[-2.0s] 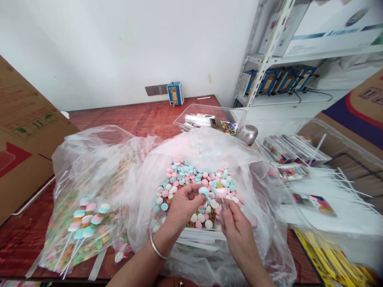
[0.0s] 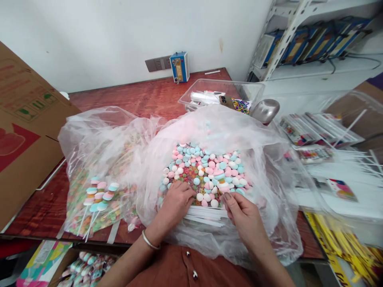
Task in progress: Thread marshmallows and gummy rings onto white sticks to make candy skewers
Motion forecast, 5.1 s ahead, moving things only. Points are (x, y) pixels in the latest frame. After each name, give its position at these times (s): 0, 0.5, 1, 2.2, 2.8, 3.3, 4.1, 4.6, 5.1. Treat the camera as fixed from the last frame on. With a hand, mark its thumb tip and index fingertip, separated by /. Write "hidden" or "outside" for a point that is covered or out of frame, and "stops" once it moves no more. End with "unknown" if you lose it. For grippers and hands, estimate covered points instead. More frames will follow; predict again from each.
white stick with candies: (223, 187) (209, 200) (209, 198) (209, 197) (207, 197) (202, 191) (230, 184) (233, 181) (235, 178)
blue and white marshmallow: (219, 176) (201, 192) (202, 189) (202, 188) (200, 189) (197, 183) (228, 176) (231, 173) (235, 169)
pink marshmallow: hidden hidden hidden hidden hidden hidden hidden (212, 164) (221, 185)
left hand: (194, 195)/(197, 197) (193, 184)/(193, 183) (197, 184)/(196, 184) (191, 191)/(193, 193) (196, 180)/(195, 183) (194, 173)/(200, 177) (210, 166)/(214, 164) (212, 165)/(214, 164) (222, 179)/(226, 180)
right hand: (225, 193)/(220, 202) (214, 207)/(217, 220) (215, 206)/(215, 215) (214, 204)/(213, 214) (212, 205)/(212, 216) (213, 204)/(206, 197) (230, 192)/(221, 196) unknown

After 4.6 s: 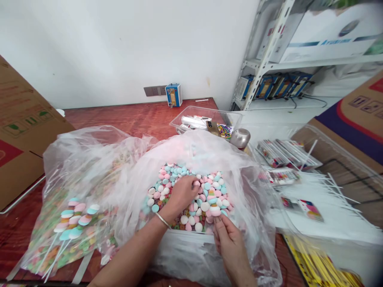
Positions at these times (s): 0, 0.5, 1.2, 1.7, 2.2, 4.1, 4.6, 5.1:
white stick with candies: (215, 202) (216, 198) (210, 199) (203, 220) (204, 220) (188, 210) (186, 210) (122, 200)
blue and white marshmallow: (213, 194) (216, 190) (208, 191) (198, 211) (200, 209) (184, 202) (183, 205) hidden
pink marshmallow: (197, 184) (203, 206) (200, 203) (191, 192) (193, 195) (181, 189) (181, 189) (126, 185)
left hand: (197, 185)/(199, 184) (202, 200)/(208, 201) (206, 207)/(210, 201) (193, 195)/(195, 189) (196, 199)/(200, 189) (182, 191)/(181, 182) (174, 188)/(181, 182) (126, 192)/(132, 188)

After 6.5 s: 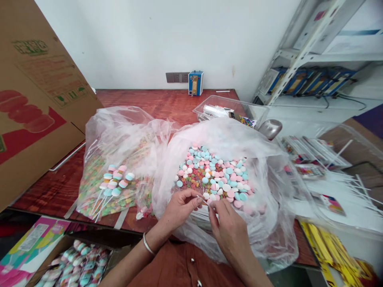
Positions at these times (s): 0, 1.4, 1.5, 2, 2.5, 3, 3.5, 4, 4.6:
white skewer stick: (205, 201) (231, 202) (231, 203) (232, 203) (233, 202) (233, 202) (235, 200) (234, 186) (222, 191)
pink and white marshmallow: hidden hidden hidden hidden hidden hidden (219, 186) (222, 183) (215, 176)
left hand: (202, 197)/(203, 200) (205, 178)/(207, 172) (208, 175)/(209, 170) (214, 178)/(214, 176) (204, 183)/(211, 178) (215, 186)/(222, 185) (216, 189)/(220, 185) (228, 188)/(221, 183) (220, 181)/(215, 175)
right hand: (214, 207)/(212, 213) (234, 206)/(228, 208) (235, 205)/(228, 208) (236, 207)/(229, 211) (236, 207)/(229, 208) (237, 207)/(230, 209) (237, 204)/(230, 206) (232, 189)/(225, 188) (227, 201)/(215, 199)

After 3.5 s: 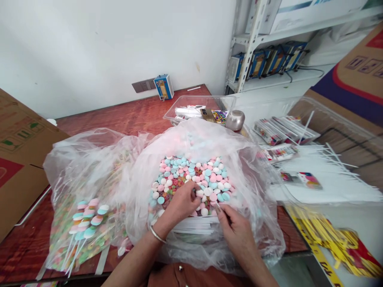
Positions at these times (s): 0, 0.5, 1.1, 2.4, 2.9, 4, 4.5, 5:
white skewer stick: (216, 204) (210, 191) (198, 200) (197, 200) (186, 204) (188, 205) (189, 204) (201, 202)
pink and white marshmallow: (199, 193) (197, 192) (190, 186) (198, 201) (187, 205) (189, 206) (188, 205) (201, 202)
left hand: (197, 197)/(200, 191) (203, 196)/(198, 191) (195, 189)/(190, 184) (177, 206)/(179, 191) (170, 191)/(171, 191) (166, 192)/(169, 193) (179, 199)/(180, 194) (190, 192)/(194, 192)
right hand: (218, 209)/(213, 212) (207, 196)/(202, 195) (203, 212)/(193, 211) (198, 209)/(201, 222) (190, 213)/(198, 226) (193, 213)/(197, 226) (199, 215)/(191, 209) (202, 208)/(200, 216)

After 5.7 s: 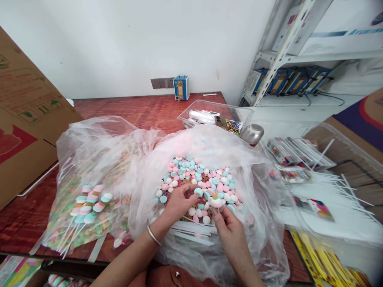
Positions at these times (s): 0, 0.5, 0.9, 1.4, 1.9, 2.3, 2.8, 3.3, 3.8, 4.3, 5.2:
white skewer stick: (217, 203) (215, 197) (206, 214) (207, 214) (205, 211) (208, 209) (203, 209) (204, 209) (209, 211) (200, 214) (194, 217)
pink and white marshmallow: (217, 203) (215, 195) (208, 217) (208, 216) (205, 212) (208, 209) (205, 210) (204, 211) (210, 212) (202, 215) (196, 218)
blue and white marshmallow: (198, 192) (206, 198) (196, 189) (198, 191) (201, 192) (206, 199) (199, 199) (199, 200) (204, 201) (195, 204) (188, 210)
left hand: (200, 195)/(201, 188) (210, 203)/(210, 193) (202, 192)/(200, 184) (202, 196)/(201, 186) (201, 198)/(203, 189) (204, 205)/(210, 196) (198, 190)/(206, 195) (187, 189)/(192, 184) (174, 204)/(179, 206) (172, 205)/(178, 205) (184, 207)/(182, 199)
right hand: (214, 208)/(210, 212) (210, 203)/(208, 204) (211, 226)/(204, 232) (210, 222)/(202, 227) (205, 219)/(201, 226) (208, 215)/(204, 223) (207, 220)/(204, 229) (205, 217)/(203, 228) (210, 221)/(209, 228) (204, 223)/(204, 234) (200, 227)/(201, 239)

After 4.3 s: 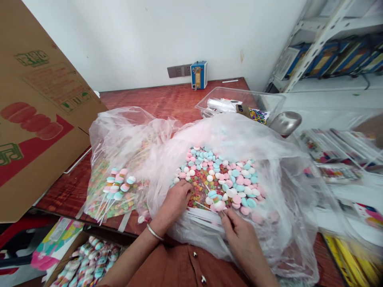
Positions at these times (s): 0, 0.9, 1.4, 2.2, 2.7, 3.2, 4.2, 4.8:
white skewer stick: (218, 204) (211, 206) (214, 206) (226, 203) (219, 206) (216, 203) (246, 198) (245, 198)
pink and white marshmallow: (220, 206) (213, 208) (216, 207) (228, 206) (221, 209) (217, 205) (246, 201) (246, 201)
blue and white marshmallow: (212, 195) (205, 199) (210, 197) (221, 194) (214, 199) (211, 193) (244, 189) (243, 189)
left hand: (189, 193)/(194, 194) (202, 196)/(199, 189) (193, 195)/(195, 198) (204, 195)/(209, 197) (208, 190)/(203, 188) (209, 182)/(211, 182) (209, 176)/(212, 178) (213, 171)/(219, 173)
right hand: (222, 214)/(221, 224) (217, 216)/(218, 228) (220, 216)/(220, 226) (230, 213)/(228, 220) (224, 217)/(224, 229) (222, 217)/(215, 213) (244, 208)/(240, 211) (245, 206)/(238, 212)

